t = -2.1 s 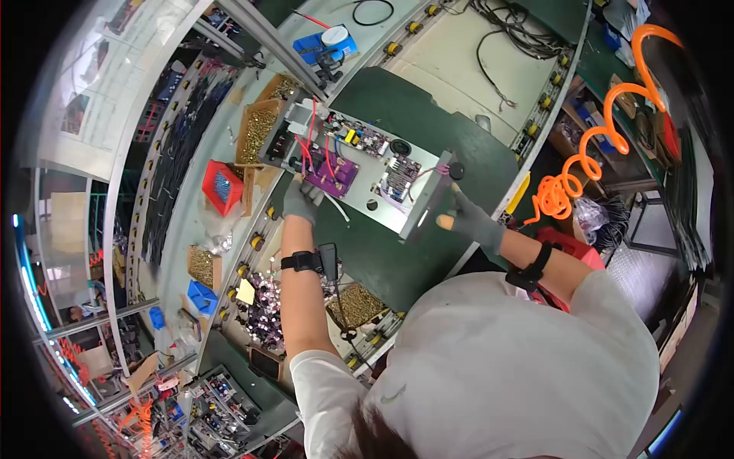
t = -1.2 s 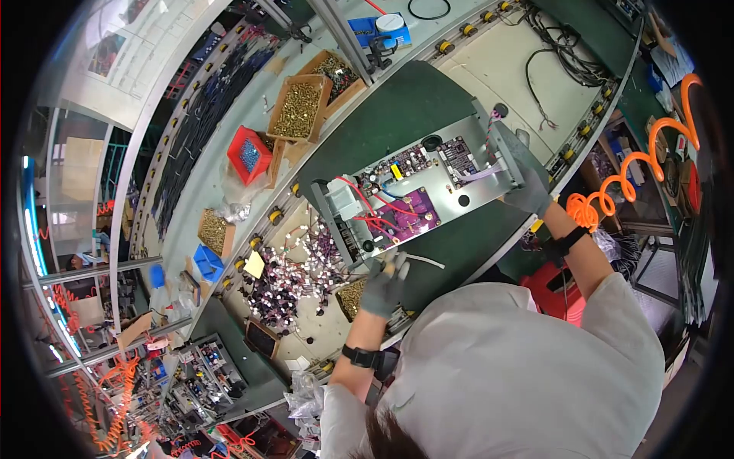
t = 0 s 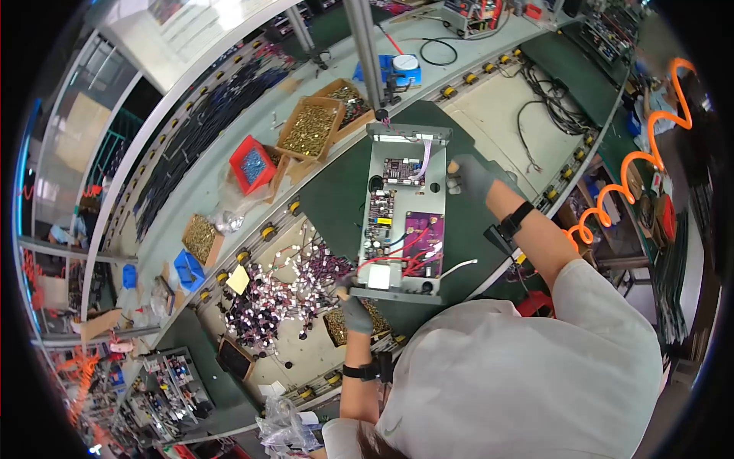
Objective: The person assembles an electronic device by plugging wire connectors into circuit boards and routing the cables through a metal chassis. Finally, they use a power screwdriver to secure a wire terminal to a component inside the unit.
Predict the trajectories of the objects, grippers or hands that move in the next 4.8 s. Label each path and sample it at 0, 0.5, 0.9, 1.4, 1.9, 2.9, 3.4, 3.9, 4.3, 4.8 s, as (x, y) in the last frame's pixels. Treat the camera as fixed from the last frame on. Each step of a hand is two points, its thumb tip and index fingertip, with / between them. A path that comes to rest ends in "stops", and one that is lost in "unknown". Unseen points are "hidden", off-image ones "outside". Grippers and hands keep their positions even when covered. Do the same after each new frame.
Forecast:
white ribbon cable: (425, 158) (421, 150) (422, 144) (415, 147) (408, 147) (402, 149) (401, 152) (402, 155) (407, 169) (407, 169)
left hand: (343, 282)/(356, 277) (392, 291)/(393, 283) (389, 290)/(397, 286) (359, 244)/(354, 238) (391, 184)/(392, 161) (392, 184)/(391, 162) (393, 184)/(392, 163) (395, 187)/(394, 166) (374, 187)/(372, 168) (387, 289)/(384, 283)
right hand: (450, 163)/(445, 169) (425, 176)/(423, 160) (424, 160)/(417, 149) (418, 156)/(410, 149) (417, 160)/(408, 152) (415, 162)/(408, 155) (412, 163)/(407, 154) (406, 154)/(413, 163) (422, 162)/(423, 163) (478, 268)/(464, 264)

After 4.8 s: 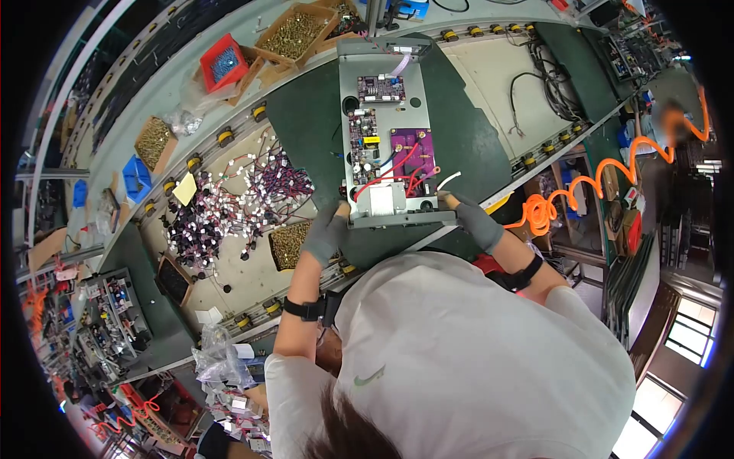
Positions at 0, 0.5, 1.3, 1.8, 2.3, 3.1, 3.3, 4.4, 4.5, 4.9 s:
metal chassis with circuit boards: (389, 130) (417, 132) (431, 126) (447, 119) (458, 115) (465, 118) (468, 117) (466, 117) (469, 117) (484, 120)
short wire lead with round black end: hidden hidden hidden (247, 221) (261, 218) (404, 155) (399, 168) (400, 162) (413, 151) (413, 53)
left hand: (346, 207)/(343, 201) (433, 237)/(435, 225) (309, 224)/(306, 219) (266, 221)/(250, 214) (258, 212)/(251, 209) (411, 123)/(413, 129) (404, 130)/(397, 126) (415, 181)/(417, 174) (429, 160)/(427, 150) (432, 68)/(426, 59)
right hand: (450, 204)/(433, 198) (507, 162)/(493, 165) (500, 183)/(516, 161) (516, 173)/(522, 155) (525, 168)/(527, 154) (521, 175)/(523, 162) stops

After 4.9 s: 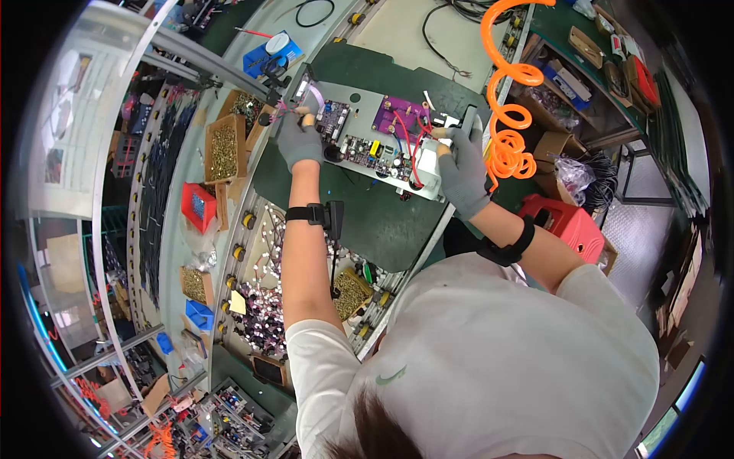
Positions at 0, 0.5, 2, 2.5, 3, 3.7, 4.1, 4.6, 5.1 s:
red and black cable with white connector: (404, 194) (404, 194) (404, 194) (404, 194) (404, 194) (407, 196) (395, 199) (403, 218) (397, 202)
left hand: (309, 116)/(300, 113) (312, 116)/(303, 114) (301, 111)/(295, 111) (328, 180)/(324, 176) (367, 200)/(369, 192) (416, 200)/(414, 195) (395, 209)/(396, 203) (405, 230)/(404, 221) (386, 199)/(382, 191)
right hand: (444, 147)/(440, 135) (445, 149)/(442, 134) (446, 149)/(442, 136) (441, 148)/(440, 135) (442, 145)/(439, 134) (442, 145)/(436, 133) (437, 158)/(432, 137) (405, 200)/(404, 191) (406, 201)/(398, 195)

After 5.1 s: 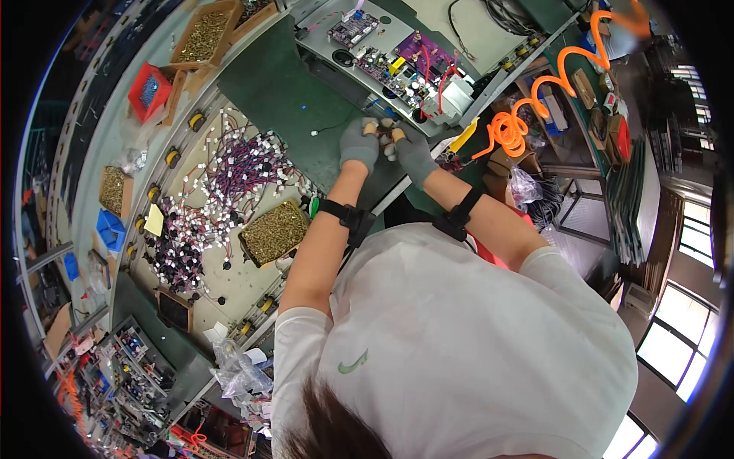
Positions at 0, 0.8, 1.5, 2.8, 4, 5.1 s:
red and black cable with white connector: (384, 134) (367, 149) (369, 166) (371, 150) (349, 151) (352, 142)
left hand: (372, 128)/(369, 120) (340, 159)/(342, 168) (369, 179)/(365, 184) (348, 159)/(356, 156) (358, 149)/(345, 146) (332, 127)/(336, 125)
right hand: (395, 136)/(387, 128) (390, 122)/(384, 123) (371, 149)/(367, 154) (375, 150)/(373, 146) (354, 166)/(352, 154) (370, 135)/(346, 118)

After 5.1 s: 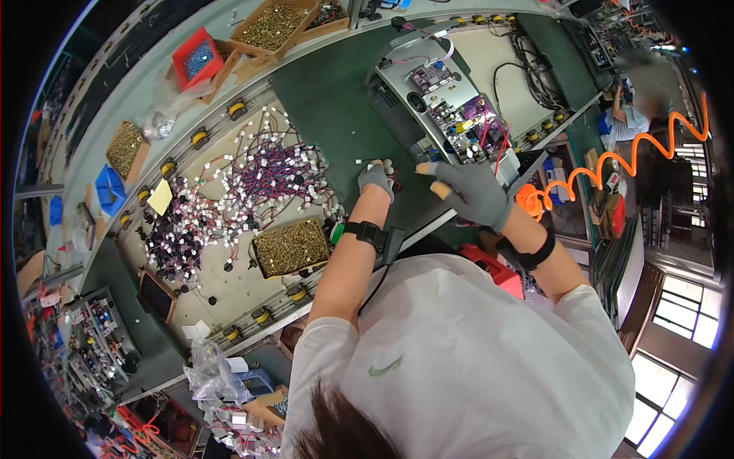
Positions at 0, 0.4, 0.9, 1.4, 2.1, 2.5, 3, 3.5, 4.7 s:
red and black cable with white connector: (392, 180) (392, 160) (400, 137) (404, 119) (401, 123) (405, 126) (401, 113) (404, 110) (416, 105)
thin black wire with white connector: (369, 162) (370, 139) (395, 134) (402, 116) (398, 121) (401, 126) (401, 113) (404, 109) (417, 107)
left hand: (376, 160)/(381, 159) (369, 140)/(375, 140) (403, 137)/(405, 130) (409, 123)/(408, 114) (407, 129)/(398, 113) (407, 130)/(405, 115) (408, 116)/(405, 102) (404, 118)/(403, 106) (418, 108)/(405, 99)
right hand: (440, 186)/(424, 165) (486, 108)/(472, 93) (452, 92)/(444, 84) (434, 95)/(433, 92) (478, 89)/(483, 81) (489, 126)/(496, 120) (484, 129)/(490, 124) (483, 126)/(489, 122) (485, 121)/(490, 116)

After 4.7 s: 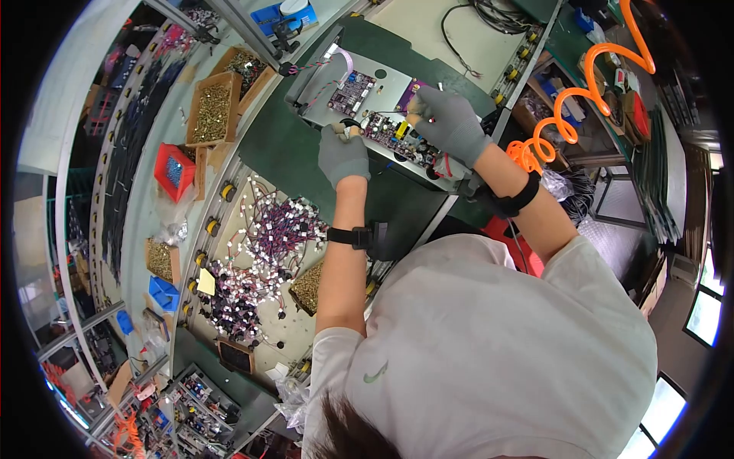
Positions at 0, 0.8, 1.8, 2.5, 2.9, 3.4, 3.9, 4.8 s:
red and black cable with white connector: (351, 130) (354, 132) (365, 104) (365, 103) (363, 103) hidden hidden hidden
thin black wire with white connector: (353, 131) (351, 142) (356, 131) (357, 132) (354, 134) (351, 135) (353, 119) (359, 105)
left hand: (353, 132)/(338, 130) (340, 145)/(345, 141) (351, 134)/(359, 125) (352, 134)/(359, 127) (350, 132)/(359, 129) (354, 142)/(353, 131) (352, 129)/(347, 119) (346, 116)/(348, 106)
right hand: (414, 118)/(418, 108) (372, 77)/(375, 73) (378, 73)/(368, 69) (374, 79)/(372, 77) (375, 87)/(367, 80) (361, 143)/(351, 127) (365, 119)/(355, 106) (460, 143)/(457, 131)

